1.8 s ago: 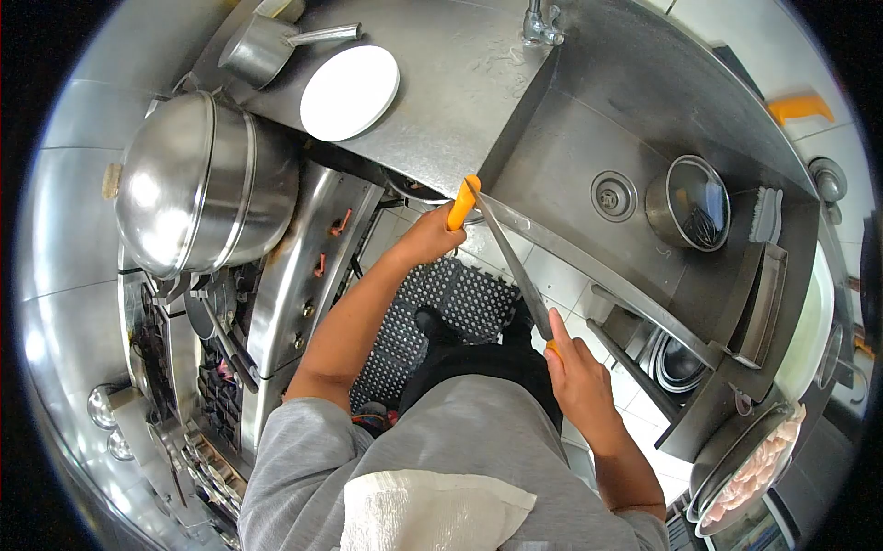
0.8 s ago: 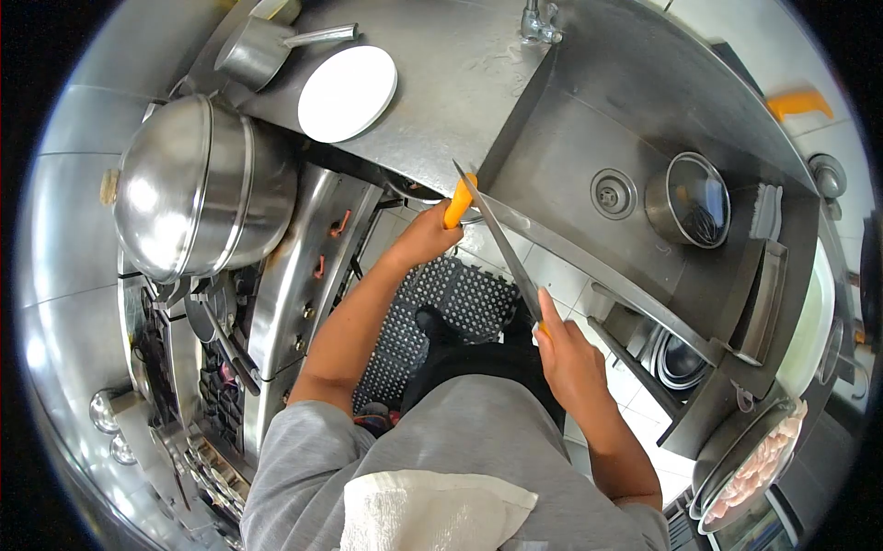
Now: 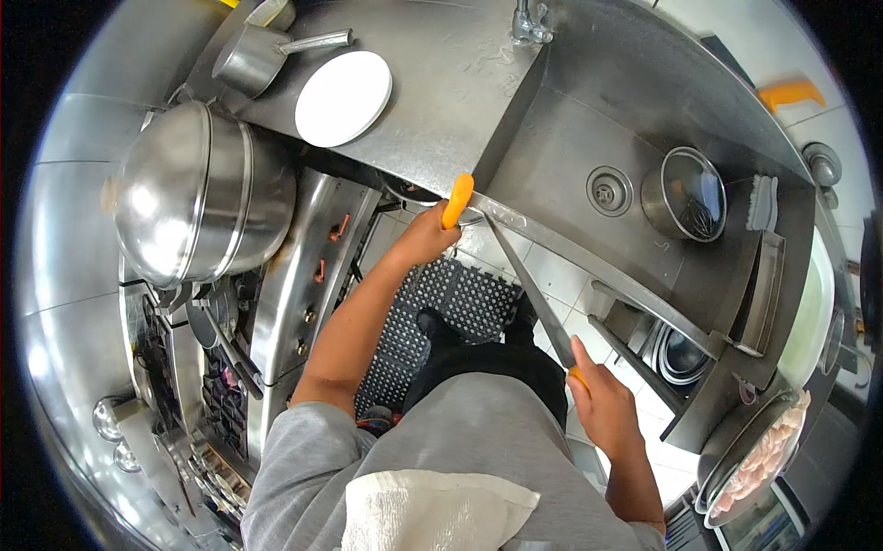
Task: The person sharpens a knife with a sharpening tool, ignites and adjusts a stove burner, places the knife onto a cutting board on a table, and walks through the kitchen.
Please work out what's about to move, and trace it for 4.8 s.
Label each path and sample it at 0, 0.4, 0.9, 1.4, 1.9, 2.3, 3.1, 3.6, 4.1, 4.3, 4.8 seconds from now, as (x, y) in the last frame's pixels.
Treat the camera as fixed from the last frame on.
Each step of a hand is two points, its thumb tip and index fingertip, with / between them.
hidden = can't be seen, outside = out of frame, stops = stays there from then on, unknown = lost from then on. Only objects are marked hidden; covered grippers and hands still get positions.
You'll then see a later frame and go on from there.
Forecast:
orange-handled knife with broad blade: (457, 205) (428, 229) (318, 330) (288, 378) (300, 369) (334, 387) (371, 352) (392, 338) (441, 322) (443, 324) (431, 363)
orange-handled knife with long narrow blade: (548, 317) (619, 292) (547, 231) (489, 292) (489, 323) (489, 307) (769, 264) hidden hidden hidden hidden
left hand: (456, 228)/(454, 209) (436, 246)/(436, 223) (331, 338)/(318, 328) (302, 378)/(292, 378) (311, 372)/(306, 368) (342, 382)/(336, 378) (387, 352)/(386, 346) (416, 340)/(413, 334) (454, 309)/(451, 306) (457, 308)/(454, 305) (452, 354)/(443, 348)
right hand: (571, 377)/(580, 334) (622, 358)/(632, 336) (557, 320)/(562, 303) (474, 376)/(480, 356) (447, 390)/(454, 378) (451, 365)/(452, 354) (766, 383)/(764, 362) unknown

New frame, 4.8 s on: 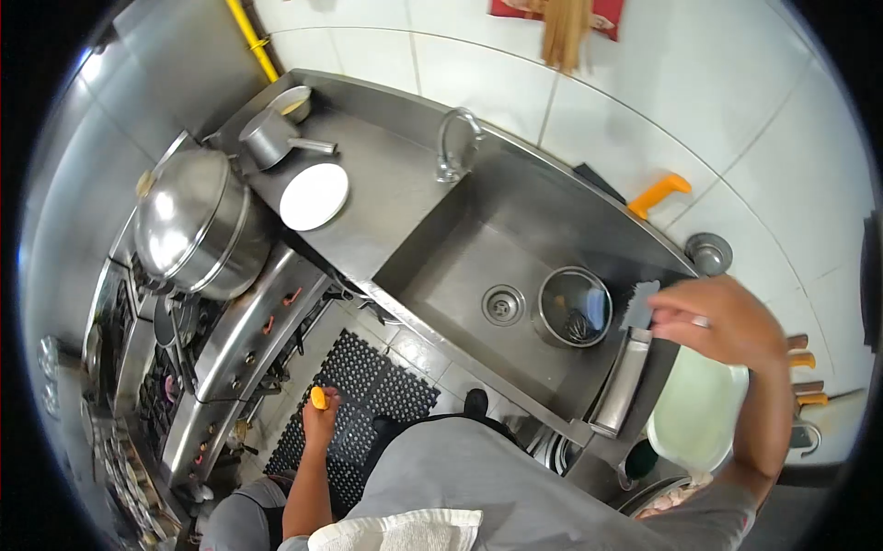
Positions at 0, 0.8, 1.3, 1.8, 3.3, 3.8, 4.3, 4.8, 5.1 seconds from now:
orange-handled knife with broad blade: (320, 398) (263, 453) (248, 447) (245, 421) (275, 531) (267, 529) (265, 526) stops
left hand: (337, 396)/(332, 391) (271, 446)/(268, 442) (257, 439)/(253, 436) (251, 412)/(248, 409) (274, 526)/(274, 530) (267, 524)/(267, 528) (265, 523)/(265, 526) stops
right hand: (667, 327)/(658, 304) (420, 183)/(438, 162) (443, 159)/(448, 162) (390, 167)/(392, 160) (202, 448)/(209, 446) stops

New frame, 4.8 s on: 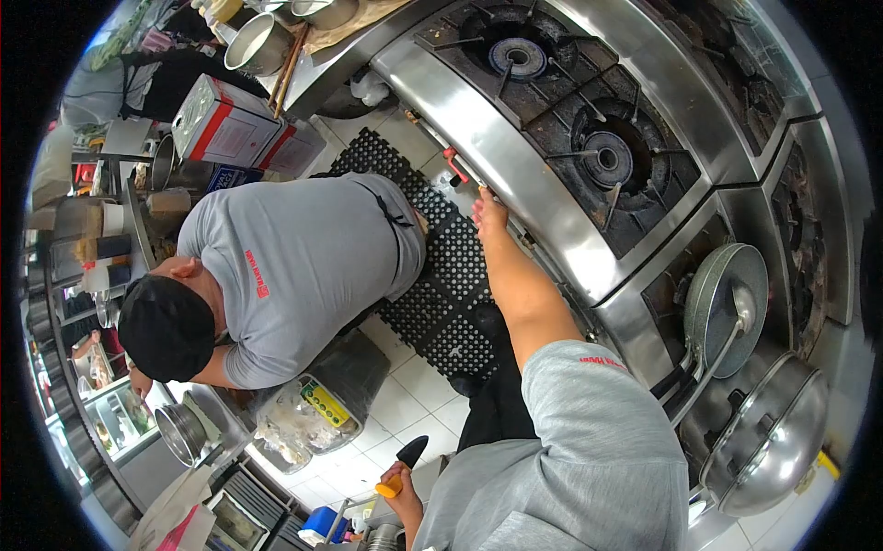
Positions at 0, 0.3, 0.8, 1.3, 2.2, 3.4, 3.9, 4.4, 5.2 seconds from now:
orange-handled knife with broad blade: (400, 468) (402, 467) (403, 466) (402, 471) outside outside outside outside (375, 549)
left hand: (405, 469)/(398, 468) (407, 467)/(400, 466) (409, 467)/(402, 466) (408, 467)/(401, 467) outside/(381, 550) outside outside/(398, 543) outside (364, 547)/(370, 544)
right hand: (481, 182)/(480, 191) (480, 182)/(480, 192) (480, 182)/(480, 193) (480, 194)/(477, 204) (404, 496)/(397, 488) outside outside/(392, 548) outside outside

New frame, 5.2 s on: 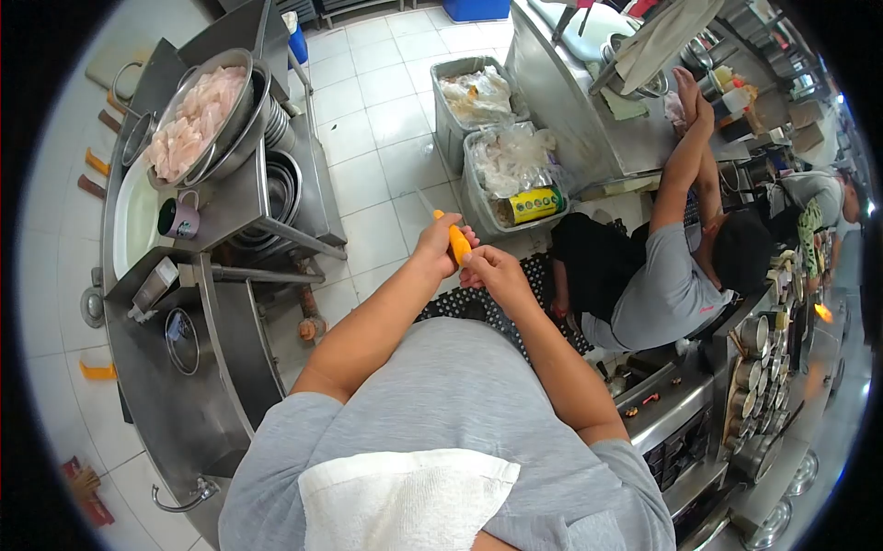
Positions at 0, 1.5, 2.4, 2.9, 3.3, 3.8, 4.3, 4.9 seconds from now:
orange-handled knife with broad blade: (441, 220) (427, 228) (365, 152) (388, 40) outside outside outside outside
left hand: (460, 210)/(458, 220) (448, 218)/(447, 228) (378, 144)/(382, 152) (399, 34)/(402, 44) outside outside outside outside
right hand: (467, 250)/(463, 262) (451, 274)/(448, 273) (381, 181)/(382, 184) (410, 51)/(405, 55) (421, 4)/(419, 8) outside outside outside

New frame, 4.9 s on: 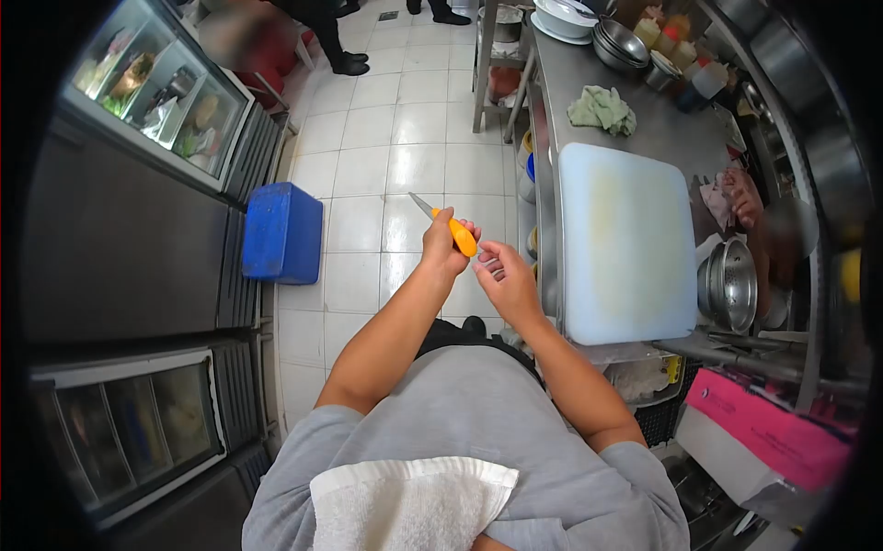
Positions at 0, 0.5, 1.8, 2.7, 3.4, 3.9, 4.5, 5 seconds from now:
orange-handled knife with broad blade: (440, 219) (458, 115) (527, 105) (497, 80) (627, 117) (653, 222) (656, 179) (608, 172)
left hand: (451, 204)/(456, 213) (477, 134)/(479, 146) (528, 126)/(524, 135) (511, 107)/(509, 116) (539, 184)/(548, 189) (501, 205)/(506, 204) (473, 199)/(488, 211) (486, 191)/(507, 185)
right hand: (479, 262)/(485, 240) (480, 150)/(481, 155) (534, 167)/(534, 138) (544, 141)/(542, 134) (601, 201)/(620, 191) (619, 265)/(640, 258) (618, 213)/(633, 204) (467, 199)/(465, 190)

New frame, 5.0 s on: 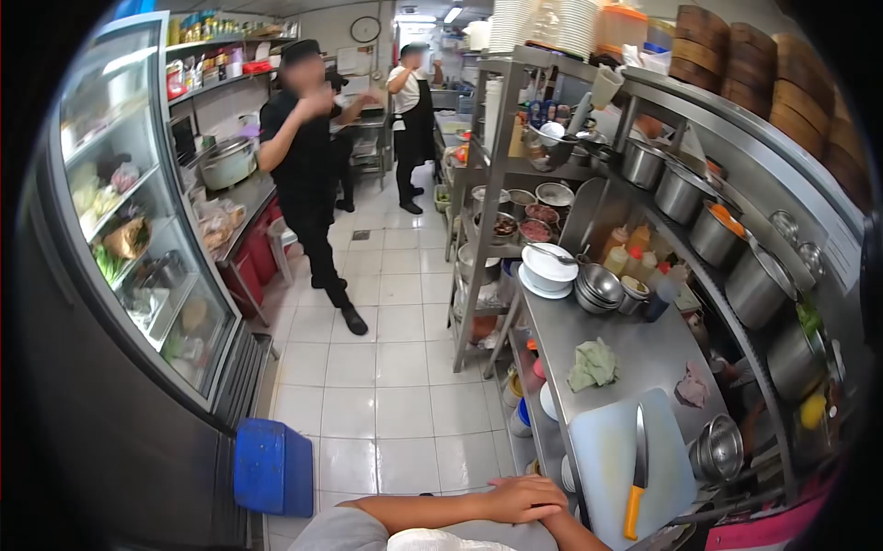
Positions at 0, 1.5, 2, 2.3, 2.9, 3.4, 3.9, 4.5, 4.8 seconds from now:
orange-handled knife with broad blade: (639, 472) (647, 470) (666, 469) (671, 461) (670, 458) (651, 476) stops
left hand: (554, 509)/(566, 498) (417, 496)/(407, 498) (443, 488)/(439, 491) (432, 489)/(430, 491) (425, 486)/(422, 488) (430, 490)/(427, 495) (450, 501)/(450, 507) (483, 515)/(478, 525) (494, 521)/(488, 526)
right hand: (509, 490)/(503, 480) (634, 501)/(651, 488) (662, 482)/(657, 478) (670, 465)/(664, 463) (670, 454)/(663, 456) (635, 501)/(658, 487) (614, 476)/(617, 469) (518, 547)/(520, 548) outside

